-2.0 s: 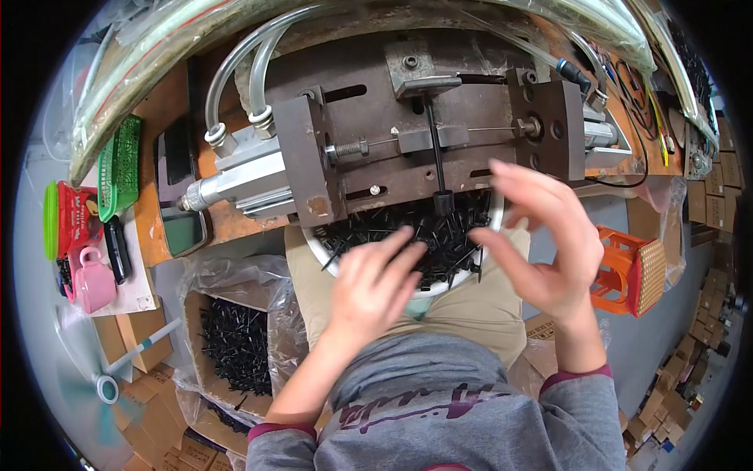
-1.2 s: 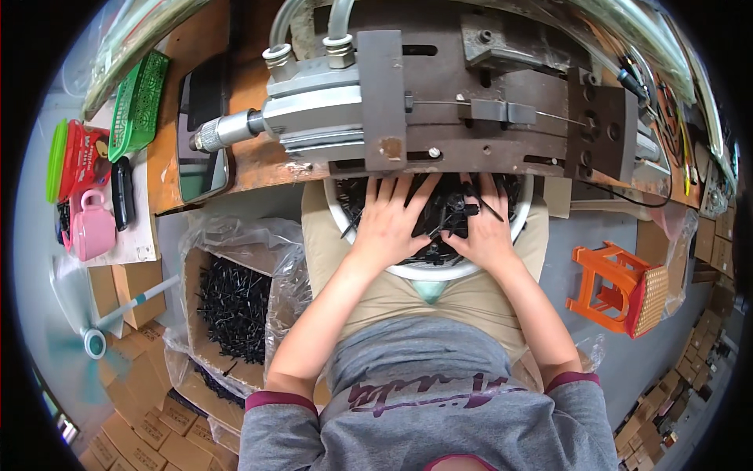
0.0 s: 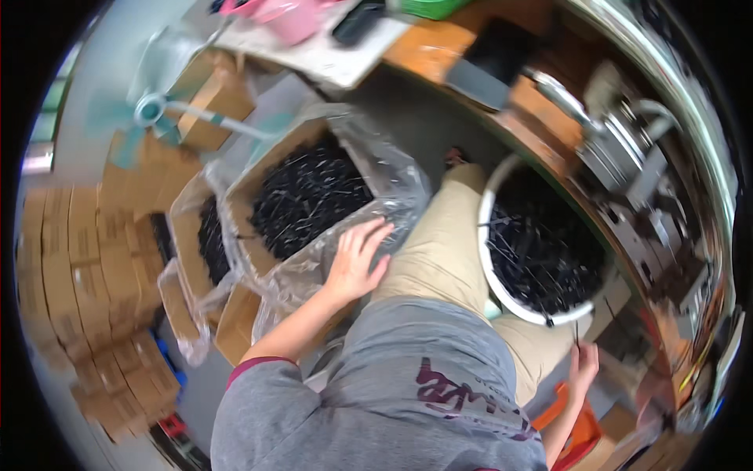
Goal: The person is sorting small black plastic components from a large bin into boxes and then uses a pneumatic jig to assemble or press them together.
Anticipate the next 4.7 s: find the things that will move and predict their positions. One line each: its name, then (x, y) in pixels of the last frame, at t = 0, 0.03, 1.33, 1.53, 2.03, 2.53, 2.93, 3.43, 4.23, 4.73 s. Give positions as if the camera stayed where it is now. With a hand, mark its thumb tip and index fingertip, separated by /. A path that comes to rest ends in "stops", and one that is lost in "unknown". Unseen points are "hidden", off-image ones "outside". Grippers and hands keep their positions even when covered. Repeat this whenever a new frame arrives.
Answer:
large clear plastic bag: (280, 320) (280, 320) (250, 337) (260, 317) (259, 316) (236, 304) (301, 290) (350, 329) (333, 319) (330, 330)
left hand: (383, 255)/(386, 221) (376, 265)/(378, 232) (249, 306)/(239, 280) (263, 331)/(235, 295) (174, 298)/(174, 293) (156, 258)/(160, 236) (209, 284)/(212, 277) (314, 367)/(304, 332) (320, 317)/(320, 303) (267, 326)/(279, 311)
right hand: (576, 347)/(579, 344) (581, 347)/(583, 344) (276, 308)/(266, 264) (279, 265)/(272, 261) (352, 175)/(344, 170) (313, 313)/(293, 280) (377, 255)/(398, 217) (423, 314)/(394, 293) (406, 310)/(382, 287) (397, 302)/(382, 284)

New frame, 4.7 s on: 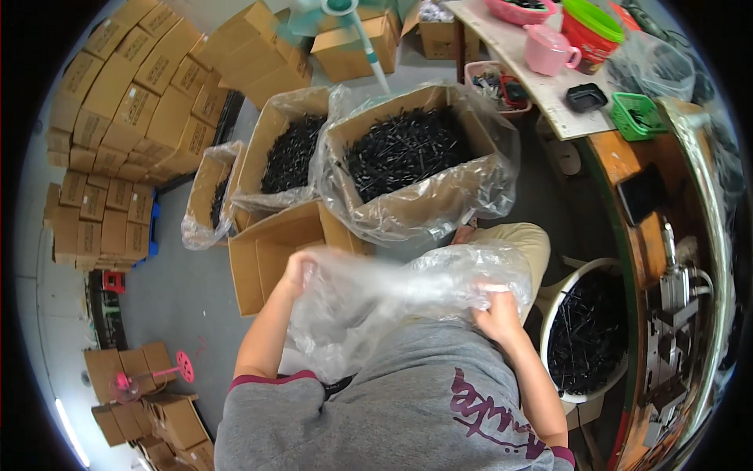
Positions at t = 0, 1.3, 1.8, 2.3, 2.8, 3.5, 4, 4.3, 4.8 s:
large clear plastic bag: (388, 300) (265, 234) (308, 262) (350, 285) (281, 258) (321, 282) (317, 264) (325, 281) (320, 291)
left hand: (318, 259)/(336, 254) (163, 167)/(148, 155) (246, 232)/(241, 217) (323, 319)/(321, 313) (254, 253)/(241, 250) (299, 284)/(295, 279) (338, 255)/(327, 249) (357, 248)/(345, 242) (320, 298)/(321, 289)
right hand: (472, 311)/(467, 289) (392, 178)/(387, 164) (439, 197)/(436, 180) (406, 158)/(400, 154) (374, 222)/(367, 212) (397, 202)/(387, 193) (389, 239)/(389, 232) (380, 238)/(383, 225) (378, 255)/(380, 251)

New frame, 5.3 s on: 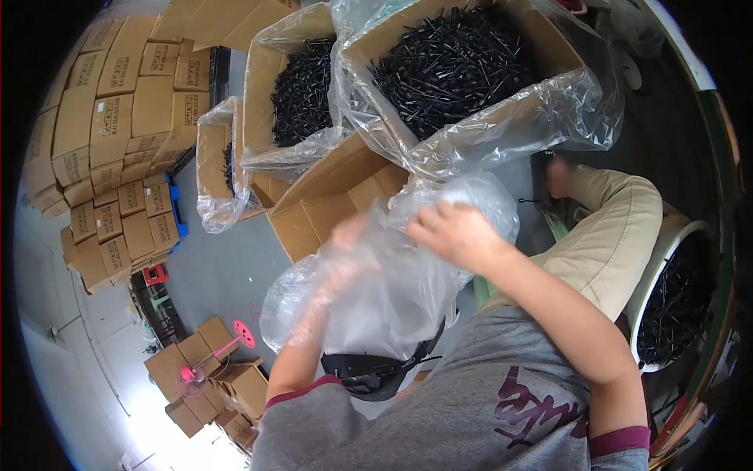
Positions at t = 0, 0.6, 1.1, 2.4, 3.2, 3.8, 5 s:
white plastic colander basket: (673, 300) (673, 300) (673, 300) (664, 272) (650, 137) (508, 151) (394, 233)
large clear plastic bag: (388, 271) (366, 235) (356, 238) (367, 213) (380, 226) (347, 225) (269, 197)
batch of black plastic parts: (675, 303) (675, 303) (675, 303) (675, 303) (674, 144) (508, 159) (381, 248)
left hand: (364, 253)/(351, 225) (298, 190)/(305, 185) (293, 170)/(282, 171) (325, 171)/(314, 152) (319, 169)/(311, 130) (314, 168)/(284, 125) (240, 226)/(223, 206)
right hand: (443, 230)/(423, 208) (449, 222)/(406, 200) (435, 234)/(422, 220) (644, 338)/(645, 337) (667, 223)/(668, 225) (600, 234)/(596, 239) (480, 259)/(479, 257)

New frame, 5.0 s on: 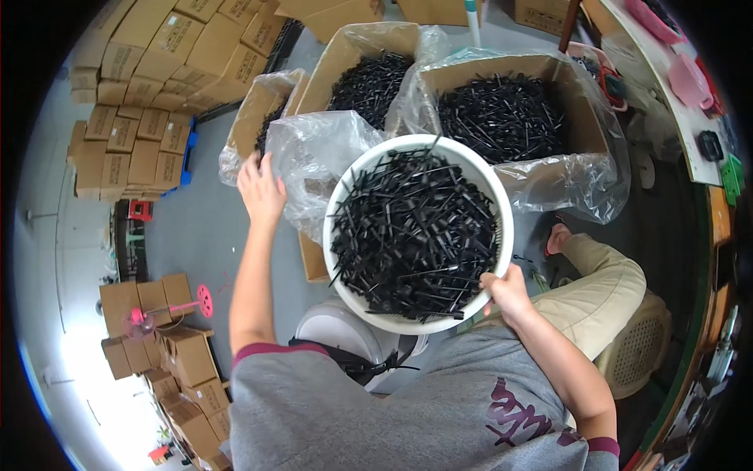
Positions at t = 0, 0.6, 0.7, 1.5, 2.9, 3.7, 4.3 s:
white plastic colander basket: (418, 233) (445, 248) (448, 246) (472, 230) (372, 250) (451, 212) (559, 205)
large clear plastic bag: (312, 165) (318, 195) (321, 193) (326, 238) (370, 126) (314, 205) (348, 222)
batch of black plastic parts: (415, 233) (442, 248) (444, 246) (468, 232) (372, 250) (447, 213) (558, 208)
left hand: (273, 179)/(268, 153) (350, 247)/(349, 239) (350, 253)/(349, 246) (360, 280)/(351, 267) (395, 154)/(414, 135) (352, 234)/(355, 231) (474, 183)/(466, 164)
right hand: (482, 280)/(480, 279) (521, 299)/(522, 300) (522, 299)/(523, 299) (543, 298)/(544, 298) (444, 288)/(444, 292) (521, 270)/(519, 274) (624, 310)/(623, 306)

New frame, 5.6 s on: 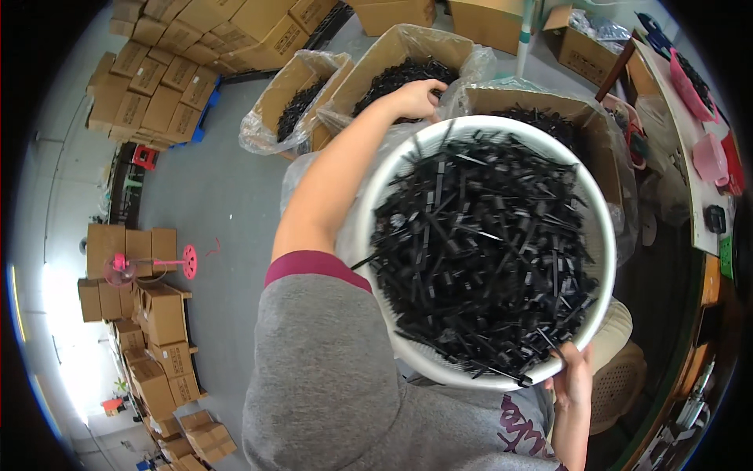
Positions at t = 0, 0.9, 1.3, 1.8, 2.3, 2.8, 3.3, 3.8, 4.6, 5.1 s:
white plastic colander basket: (485, 252) (587, 229) (584, 157) (537, 137) (535, 143) stops
large clear plastic bag: (300, 183) (300, 183) (300, 183) (379, 245) (380, 249) (392, 203) (381, 201) (380, 219) (391, 204) (387, 185)
batch of black plastic parts: (482, 252) (583, 225) (579, 154) (532, 136) (533, 144) stops
left hand: (434, 122)/(445, 97) (428, 246)/(423, 219) (415, 307)/(403, 274) (373, 295)/(387, 264) (355, 237)/(372, 228) (406, 109)/(395, 108) (350, 187)/(348, 176) (408, 286)/(398, 269) (381, 217)/(372, 199) (357, 194)/(368, 186)
right hand: (563, 343)/(566, 334) (609, 309)/(605, 308) (605, 225)/(600, 226) (565, 196)/(563, 198) (573, 216)/(580, 211) (423, 288)/(410, 271) (462, 237)/(456, 226) (467, 215)/(458, 187) (460, 206)/(448, 179) (437, 187)/(443, 173)

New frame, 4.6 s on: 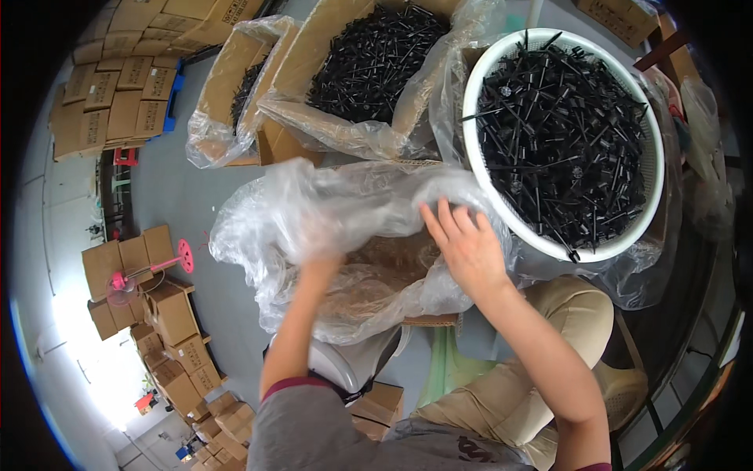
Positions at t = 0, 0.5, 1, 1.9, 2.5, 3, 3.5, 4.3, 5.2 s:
white plastic colander basket: (564, 145) (564, 145) (564, 145) (564, 145) (569, 144) (572, 143) (543, 219) (362, 335) (233, 310)
large clear plastic bag: (353, 247) (346, 216) (340, 247) (365, 264) stops
batch of black plastic parts: (561, 144) (561, 144) (561, 144) (561, 144) (561, 144) (570, 141) (546, 221) (356, 291) (392, 373)
left hand: (353, 234)/(339, 213) (320, 210)/(332, 195) (264, 180)/(250, 186) (402, 341)/(400, 325) (452, 291)/(449, 269) (478, 140)/(474, 117) (385, 272)/(363, 217) (357, 344)/(335, 325) (185, 338)/(141, 283)
right hand: (450, 238)/(432, 201) (417, 212)/(425, 185) (426, 210)/(433, 186) (577, 268)/(567, 265) (575, 225)/(571, 238) (586, 232)/(583, 244) (567, 343)/(561, 363) (400, 322)/(395, 328) (556, 415)/(552, 411)

